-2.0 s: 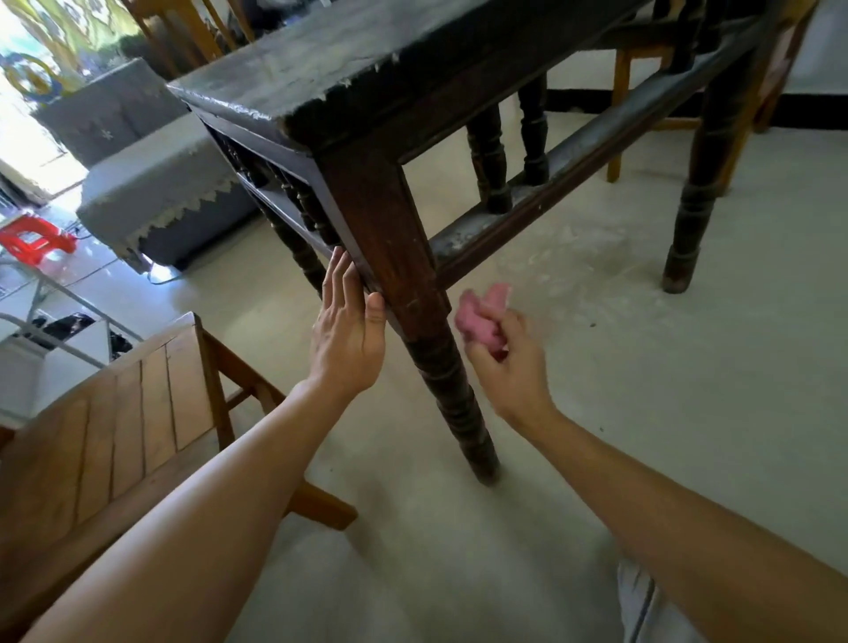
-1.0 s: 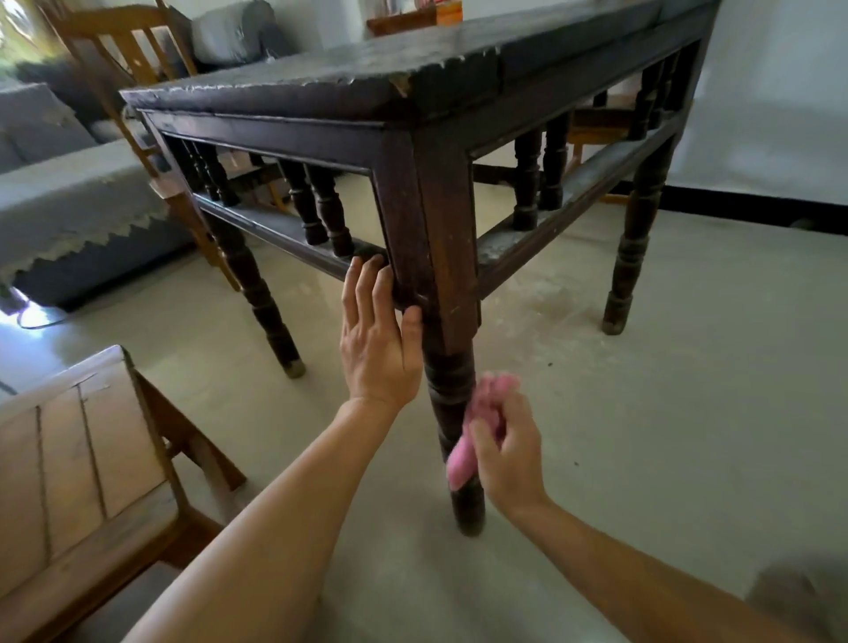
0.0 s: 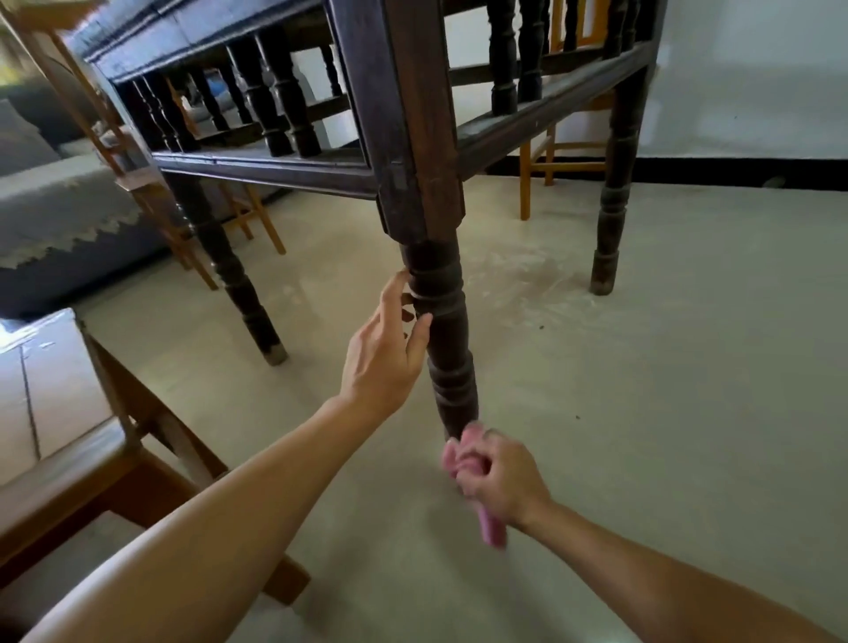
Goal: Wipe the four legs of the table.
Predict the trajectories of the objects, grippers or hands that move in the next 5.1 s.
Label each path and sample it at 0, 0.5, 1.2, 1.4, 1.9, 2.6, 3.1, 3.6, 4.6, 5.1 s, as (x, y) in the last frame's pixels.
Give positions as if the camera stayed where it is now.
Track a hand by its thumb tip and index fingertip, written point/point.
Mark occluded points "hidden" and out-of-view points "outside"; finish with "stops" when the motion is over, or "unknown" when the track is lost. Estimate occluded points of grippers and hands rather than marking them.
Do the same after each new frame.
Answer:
pink cloth: (473, 477) (491, 460) (478, 473) (505, 470) (495, 481) (392, 432) (352, 335) (447, 382) (389, 297) (363, 262)
left hand: (428, 316)/(406, 268) (442, 362)/(455, 319) (441, 405)/(464, 364) (440, 405)/(463, 363) (438, 407)/(464, 363) (384, 401)/(391, 371) (336, 318)/(339, 315) (438, 360)/(448, 360) (398, 261)/(401, 265) (363, 252)/(356, 229)
right hand: (458, 463)/(455, 461) (483, 429)/(485, 435) (484, 447)/(479, 455) (506, 444)/(509, 458) (505, 462)/(503, 469) (409, 419)/(397, 406) (420, 336)/(419, 353) (481, 224)/(471, 252) (461, 230)/(447, 256) (461, 239)/(446, 260)

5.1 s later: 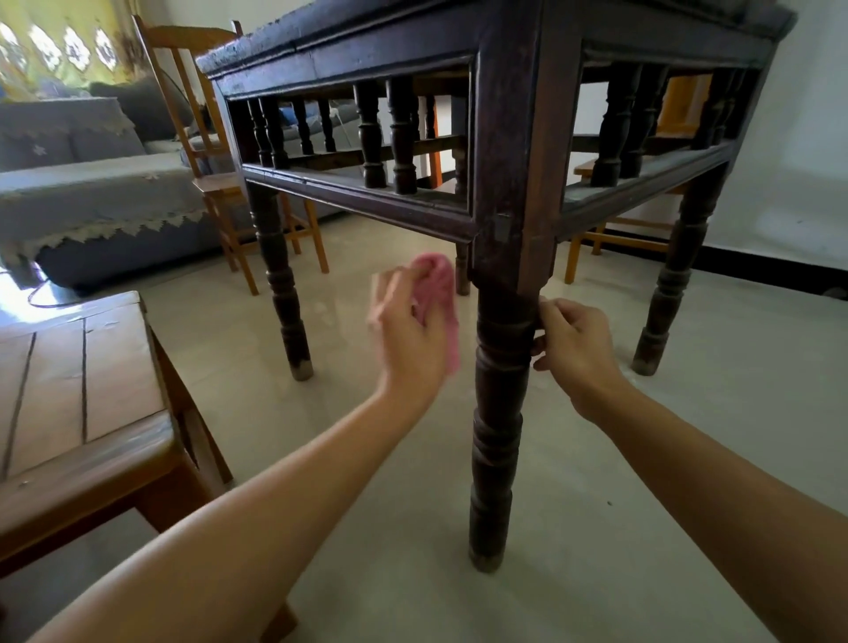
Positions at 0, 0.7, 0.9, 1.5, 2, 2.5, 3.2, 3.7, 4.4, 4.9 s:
pink cloth: (437, 302) (475, 413) (479, 429) (440, 460) (457, 448) (466, 475) (477, 561) (460, 546) (432, 553) (363, 541)
left hand: (440, 293)/(437, 270) (464, 393)/(485, 390) (485, 429)/(497, 422) (438, 453)/(437, 453) (451, 465)/(453, 441) (461, 496)/(464, 477) (473, 571)/(474, 558) (463, 552)/(457, 543) (441, 553)/(436, 552) (388, 538)/(367, 544)
right hand: (537, 298)/(518, 316) (533, 290)/(531, 299) (498, 326)/(494, 330) (469, 382)/(457, 366) (487, 433)/(475, 420) (500, 470)/(476, 452) (486, 472)/(485, 467) (479, 468)/(481, 467) (491, 484)/(491, 480) (507, 550)/(496, 506)

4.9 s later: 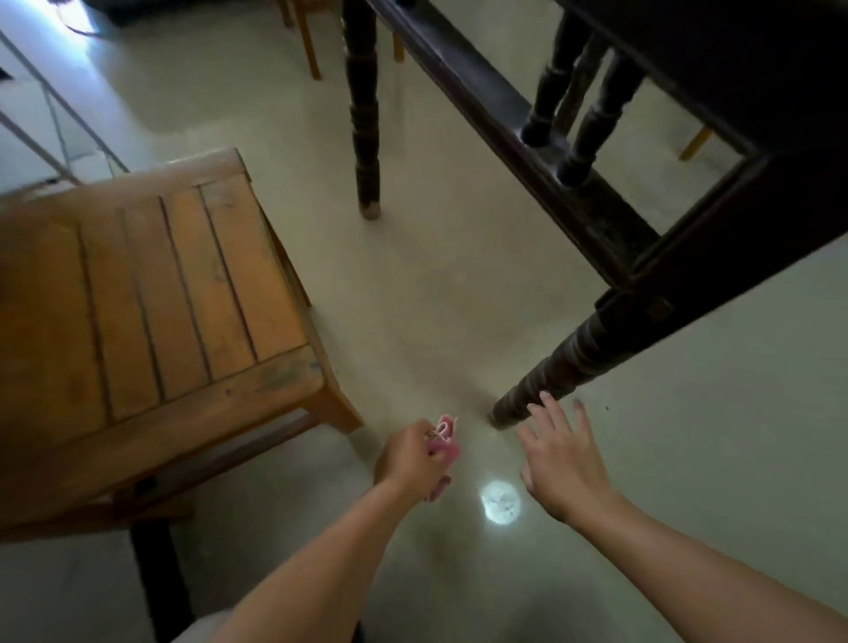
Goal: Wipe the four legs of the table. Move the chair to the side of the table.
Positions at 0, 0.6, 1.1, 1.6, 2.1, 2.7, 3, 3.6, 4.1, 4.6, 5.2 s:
pink cloth: (441, 453) (392, 195) outside outside stops
wooden slat-back chair: (139, 318) (139, 318) (139, 318) (139, 318) (139, 318) (11, 347) (21, 368) (121, 289) (216, 189) (282, 148) (343, 20)
left hand: (455, 447)/(441, 450) (404, 210)/(386, 205) outside outside unknown
right hand: (533, 474)/(533, 440) (680, 415)/(619, 373) outside outside unknown

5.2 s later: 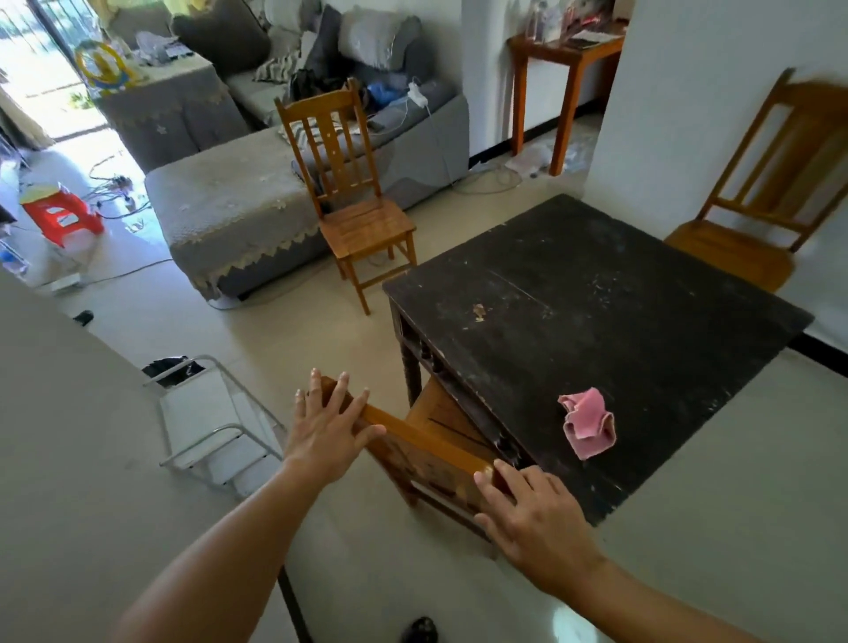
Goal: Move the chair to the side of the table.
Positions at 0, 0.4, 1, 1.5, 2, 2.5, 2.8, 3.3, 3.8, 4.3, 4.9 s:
wooden slat-back chair: (431, 451) (443, 446) (416, 424) (388, 431) (387, 424) (445, 465) stops
left hand: (383, 423)/(367, 383) (397, 369)/(393, 343) (361, 358)/(361, 344) (317, 374)/(312, 363) (314, 371)/(319, 349) (569, 352)/(573, 325) (792, 359)/(802, 321) outside outside outside unknown
right hand: (481, 514)/(481, 482) (474, 473)/(474, 436) (390, 427)/(399, 381) (361, 436)/(356, 393) (334, 432)/(353, 405) (646, 420)/(666, 408) outside outside outside unknown

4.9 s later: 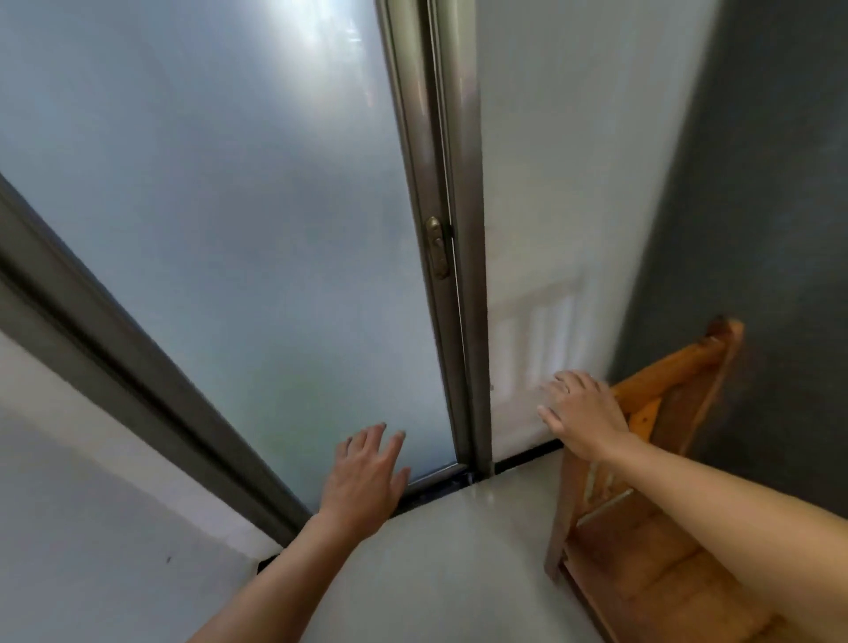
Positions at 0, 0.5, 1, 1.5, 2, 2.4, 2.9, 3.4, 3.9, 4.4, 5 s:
wooden slat-back chair: (662, 510) (655, 508) (668, 536) (709, 637) outside outside outside outside hidden hidden hidden
left hand: (405, 474)/(394, 454) (457, 372)/(458, 350) (546, 356)/(567, 343) (631, 439)/(672, 428) (727, 512)/(770, 515) (699, 543)/(734, 551) outside outside unknown
right hand: (541, 405)/(543, 384) (553, 376)/(558, 382) (611, 446)/(613, 422) outside outside outside outside outside unknown

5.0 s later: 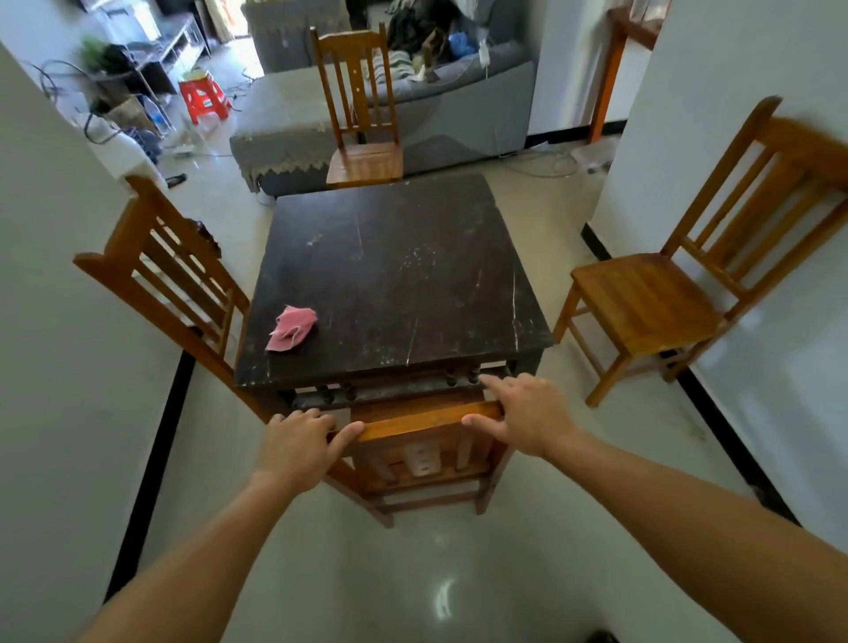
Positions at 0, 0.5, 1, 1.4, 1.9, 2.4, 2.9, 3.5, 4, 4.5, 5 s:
wooden slat-back chair: (424, 448) (457, 441) stops
wooden slat-back chair: (676, 285) (676, 285) (676, 285) (687, 272) (670, 288) (619, 280) (561, 289) (568, 291) (547, 298) (533, 307) (523, 302)
left hand: (361, 422)/(336, 435) (610, 300)/(581, 298) (747, 191)/(723, 187) (809, 133)/(789, 131) (828, 135)/(819, 130) (743, 119)/(732, 116) (650, 126)/(641, 123) (666, 122)/(631, 116) (673, 144)/(631, 120) (663, 173)/(636, 139) (668, 192)/(646, 167)
right hand: (463, 412)/(478, 368) (726, 307)/(714, 300) outside outside outside/(847, 157) (769, 141)/(774, 131) (676, 148)/(677, 135) (703, 121)/(703, 143) (639, 90)/(629, 88) (615, 121)/(609, 128) (611, 142)/(608, 151)

